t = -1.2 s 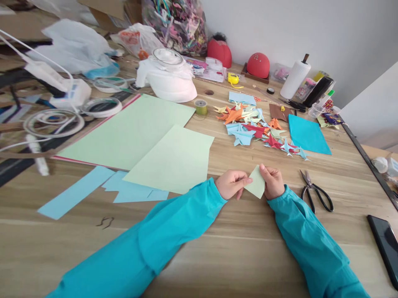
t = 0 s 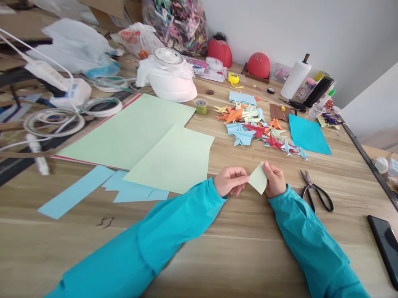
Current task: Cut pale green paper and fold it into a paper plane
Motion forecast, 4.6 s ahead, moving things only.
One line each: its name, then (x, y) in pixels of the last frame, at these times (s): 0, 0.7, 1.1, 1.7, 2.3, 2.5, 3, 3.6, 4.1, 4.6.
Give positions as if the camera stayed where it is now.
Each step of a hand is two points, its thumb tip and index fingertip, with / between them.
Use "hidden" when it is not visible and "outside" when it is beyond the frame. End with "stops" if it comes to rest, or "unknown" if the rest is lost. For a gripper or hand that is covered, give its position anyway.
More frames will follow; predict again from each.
small pale green paper piece: (258, 179) (258, 177) (257, 181) (250, 165) (249, 165) (244, 171) (243, 173) (251, 167) (252, 171) (254, 168)
left hand: (254, 177)/(245, 184) (247, 179)/(250, 162) (249, 178)/(256, 178) (250, 170)/(246, 179) (247, 166)/(243, 175) (254, 177)/(244, 185) (255, 179)/(249, 182) (252, 172)/(249, 174) (246, 171)/(250, 167) (245, 170)/(251, 161)
right hand: (265, 162)/(263, 176) (266, 160)/(265, 176) (264, 163)/(260, 180) (253, 173)/(254, 186) (258, 169)/(253, 186) (252, 175)/(251, 191) (250, 177)/(250, 191) (258, 171)/(259, 172) (266, 168)/(259, 161) (261, 166)/(263, 163)

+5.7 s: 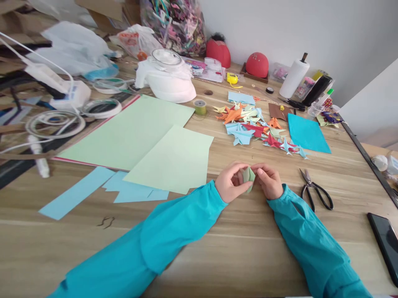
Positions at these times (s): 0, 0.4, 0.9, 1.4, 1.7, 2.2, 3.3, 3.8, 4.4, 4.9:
small pale green paper piece: (248, 176) (248, 172) (249, 176) (248, 180) (247, 181) stops
left hand: (253, 183)/(252, 169) (246, 168)/(246, 160) (241, 169)/(247, 165) (244, 170)/(249, 170) (246, 173)/(246, 173) (247, 174)/(245, 175) stops
right hand: (257, 171)/(251, 169) (257, 169)/(254, 167) (258, 168)/(257, 164) (255, 168)/(252, 166) (252, 169)/(251, 168) (256, 174)/(256, 170) (255, 175)/(252, 174) (256, 181)/(247, 177) stops

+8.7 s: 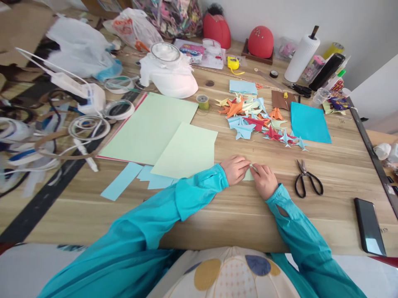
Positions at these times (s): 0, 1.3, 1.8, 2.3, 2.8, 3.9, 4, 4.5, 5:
small pale green paper piece: (249, 175) (253, 173) (251, 171) (250, 172) hidden (253, 168) (254, 169) (247, 167) (249, 168)
left hand: (247, 172)/(250, 168) (247, 175)/(250, 169) (250, 180)/(252, 168) (248, 180)/(252, 171) (251, 177)/(254, 166) (250, 176)/(254, 164) (250, 175)/(254, 164) (240, 162)/(240, 155) (245, 168)/(248, 157)
right hand: (254, 173)/(249, 169) (260, 179)/(260, 176) (250, 179)/(252, 171) (253, 173)/(252, 164) (251, 170)/(252, 169) (256, 175)/(255, 170) (259, 175)/(258, 174) (253, 165)/(249, 164) (253, 166)/(248, 162)

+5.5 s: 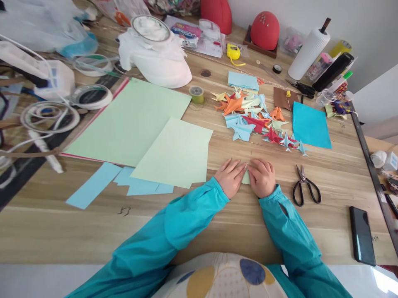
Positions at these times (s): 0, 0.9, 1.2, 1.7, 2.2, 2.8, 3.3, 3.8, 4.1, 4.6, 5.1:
left hand: (242, 178)/(249, 169) (241, 174)/(248, 170) (241, 174)/(248, 170) (244, 179)/(247, 170) (244, 176)/(247, 170) (243, 176)/(247, 170) (243, 177)/(247, 170) (242, 177)/(248, 170) (242, 177)/(247, 171) (232, 187)/(239, 178) (229, 182)/(234, 179)

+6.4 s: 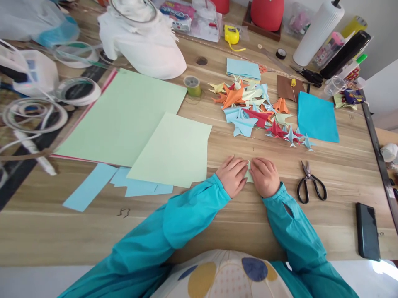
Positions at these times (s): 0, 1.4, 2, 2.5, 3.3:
right hand: (251, 169)/(248, 164) (248, 173)/(247, 167) (247, 173)/(247, 162) (252, 169)/(252, 160) (254, 160)/(258, 148)

